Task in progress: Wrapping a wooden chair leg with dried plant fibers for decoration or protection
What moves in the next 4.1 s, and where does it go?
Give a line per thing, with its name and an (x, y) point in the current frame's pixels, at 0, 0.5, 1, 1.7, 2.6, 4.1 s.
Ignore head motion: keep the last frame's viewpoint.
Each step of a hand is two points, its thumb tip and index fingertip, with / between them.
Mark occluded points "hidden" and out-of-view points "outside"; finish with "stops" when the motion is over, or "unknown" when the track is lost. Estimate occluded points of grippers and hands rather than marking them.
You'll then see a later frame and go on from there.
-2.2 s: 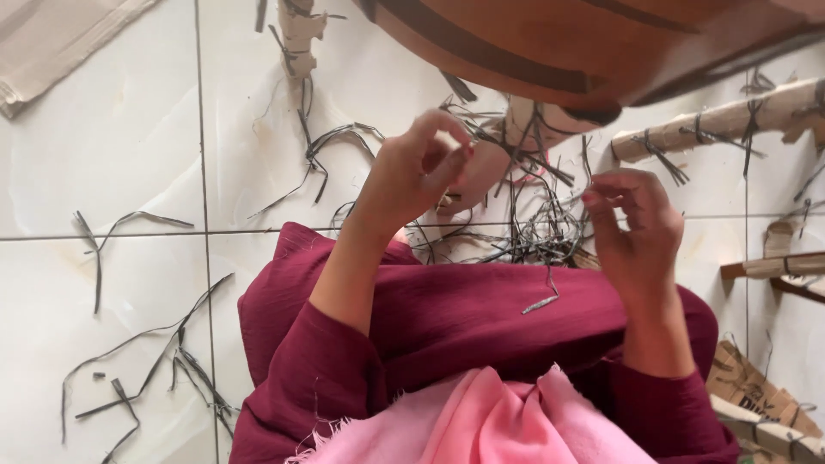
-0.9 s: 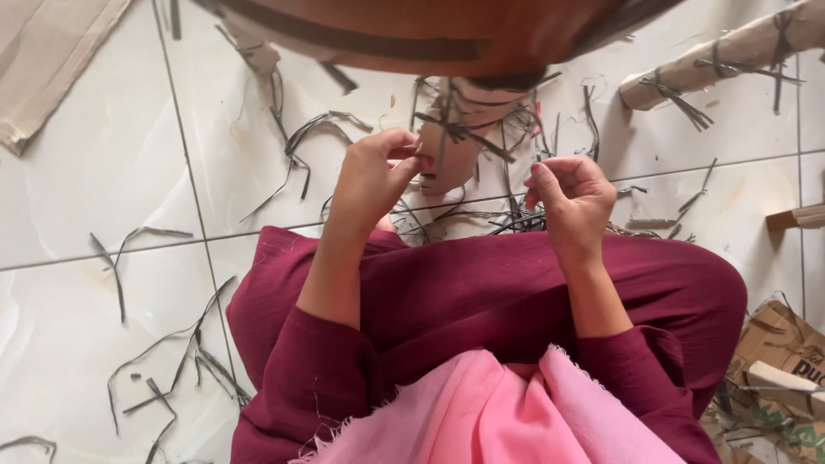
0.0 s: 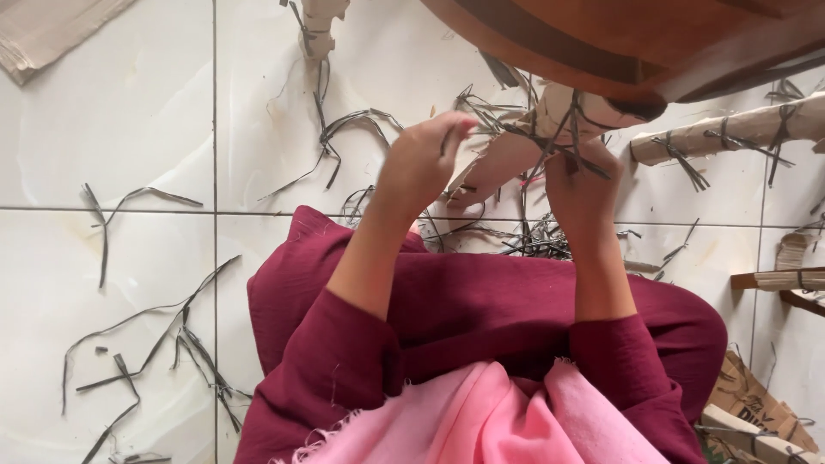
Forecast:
dark fiber strip: (509, 133) (533, 175) (534, 193) (540, 176) (525, 181) (559, 178)
left hand: (473, 123)/(479, 124) (518, 196)/(519, 194) (539, 182)/(538, 185) (535, 167)/(555, 149) (520, 192)/(519, 189) (556, 192)/(565, 190)
right hand: (571, 155)/(559, 159) (543, 179)/(541, 179) (544, 203)/(540, 196) (555, 178)/(541, 181) (544, 186)/(542, 181) (555, 175)/(573, 204)

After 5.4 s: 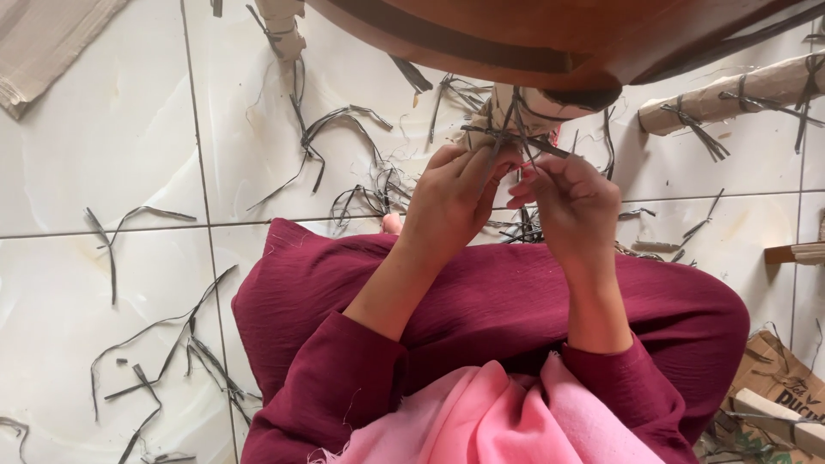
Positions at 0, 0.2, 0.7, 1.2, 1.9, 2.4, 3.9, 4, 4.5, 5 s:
dark fiber strip: (522, 162) (513, 164) (513, 158) (507, 160) (506, 159) (518, 151) (555, 153) (557, 151) hidden hidden
left hand: (507, 164)/(509, 161) (496, 167)/(504, 156) (491, 180)/(501, 152) (498, 179)/(481, 162) (499, 166)/(486, 163) (478, 172)/(461, 172) (473, 297)/(460, 280) (476, 289)/(450, 269) (468, 291)/(455, 278) (468, 284)/(455, 273)
right hand: (528, 172)/(527, 177) (514, 168)/(510, 177) (512, 162)/(514, 160) (522, 161)/(517, 163) (522, 162)/(528, 162) (543, 136)/(557, 143) (564, 175)/(557, 180) (568, 171)/(562, 176) (513, 206)/(521, 201) (541, 170)/(542, 169)

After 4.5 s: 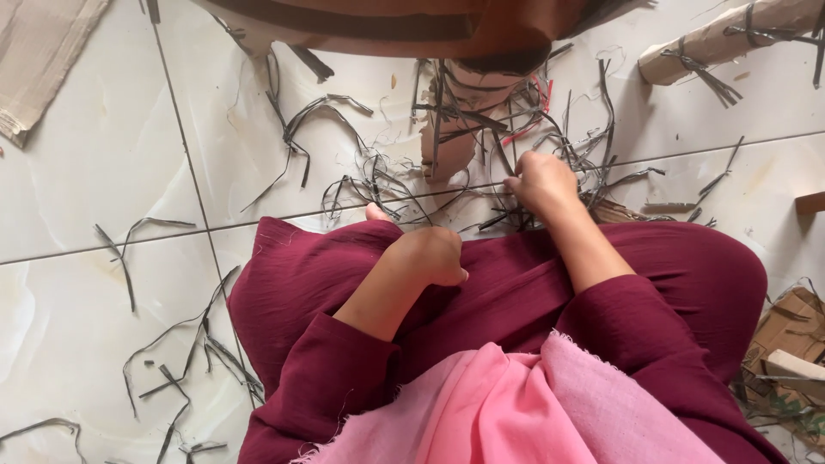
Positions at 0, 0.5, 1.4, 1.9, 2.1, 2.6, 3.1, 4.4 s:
dark fiber strip: hidden hidden (543, 194) (588, 194) (604, 186) (466, 121) (399, 117) (470, 164)
left hand: (463, 274)/(451, 261) (463, 267)/(450, 256) (466, 256)/(457, 235) (440, 224)/(431, 200) (433, 200)/(415, 174) (422, 103)/(431, 110) (377, 101)/(409, 103) (473, 173)/(470, 175)
right hand: (509, 181)/(518, 174) (528, 141)/(530, 140) (546, 187)/(539, 187) (608, 201)/(608, 203) (639, 180)/(641, 178) (485, 121)/(484, 123) (480, 117)/(478, 139) (476, 177)/(475, 169)

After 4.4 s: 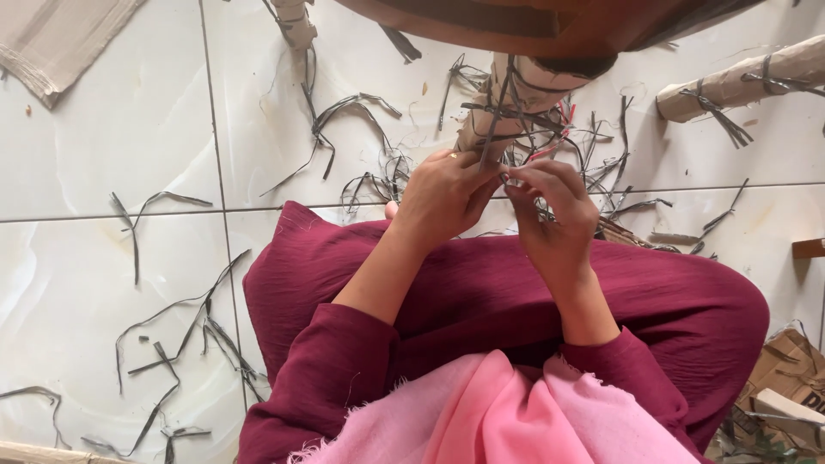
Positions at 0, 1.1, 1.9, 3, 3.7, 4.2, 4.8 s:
dark fiber strip: (503, 168) (493, 175) (485, 170) (507, 165) (502, 169) (492, 172) (492, 168)
left hand: (503, 177)/(500, 179) (495, 173)/(500, 179) (432, 165)/(447, 179) (506, 159)/(501, 165) (502, 161)/(498, 170) (487, 174)/(489, 171) (482, 177)/(486, 177)
right hand: (509, 179)/(510, 172) (504, 175)/(495, 179) (515, 155)/(517, 154) (514, 170)/(519, 167) (508, 167)/(514, 164) (495, 164)/(503, 155) (495, 166)/(503, 155)

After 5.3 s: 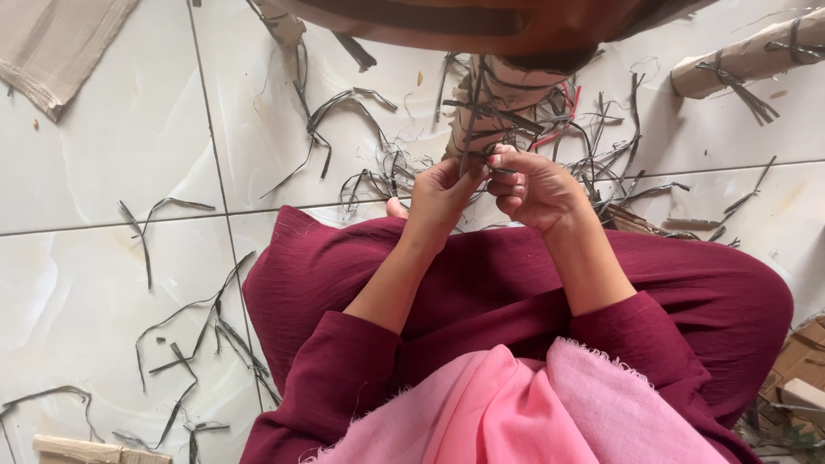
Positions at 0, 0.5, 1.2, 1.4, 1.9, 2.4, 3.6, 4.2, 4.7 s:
dark fiber strip: (487, 160) (482, 165) (476, 153) stops
dark fiber strip: hidden hidden hidden hidden hidden (592, 192) (495, 127) (443, 173) (469, 195)
left hand: (480, 174)/(481, 174) (486, 167)/(484, 175) (469, 160)/(471, 177) (515, 216)/(494, 182) (565, 282)/(567, 272) (541, 326)/(547, 328) (438, 140)/(458, 118) (432, 187)/(436, 192) (459, 186)/(458, 182)
right hand: (490, 162)/(500, 155) (483, 188)/(491, 167) (526, 143)/(532, 131) (600, 205)/(607, 174) (619, 278)/(620, 264) (596, 197)/(620, 202) (498, 100)/(489, 103) (497, 159)/(495, 155) (492, 200)/(490, 206)

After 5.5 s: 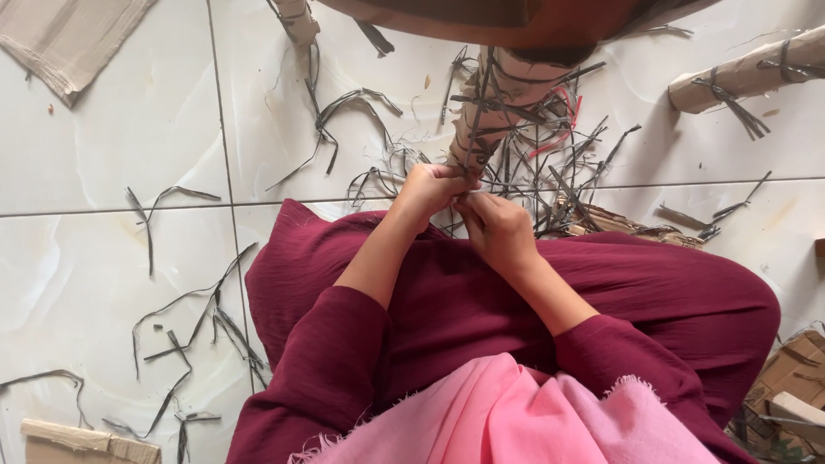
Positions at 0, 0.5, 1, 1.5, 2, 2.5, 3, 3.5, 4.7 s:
dark fiber strip: (464, 191) (473, 185) (472, 187) (472, 188) (485, 165) (499, 156) (505, 175) (493, 163) (483, 164)
left hand: (479, 181)/(478, 177) (470, 188)/(472, 191) (466, 194)/(471, 202) (465, 195)/(470, 202) (449, 169)/(456, 178) (480, 184)/(484, 188) (497, 169)/(498, 167) (494, 167)/(490, 174) (476, 181)/(466, 153)
right hand: (460, 205)/(464, 210) (468, 181)/(474, 177) (467, 169)/(470, 180) (491, 168)/(486, 181) (527, 153)/(531, 168) (507, 135)/(514, 125) (513, 176)/(522, 182) (499, 165)/(496, 168) (496, 180)/(488, 171)

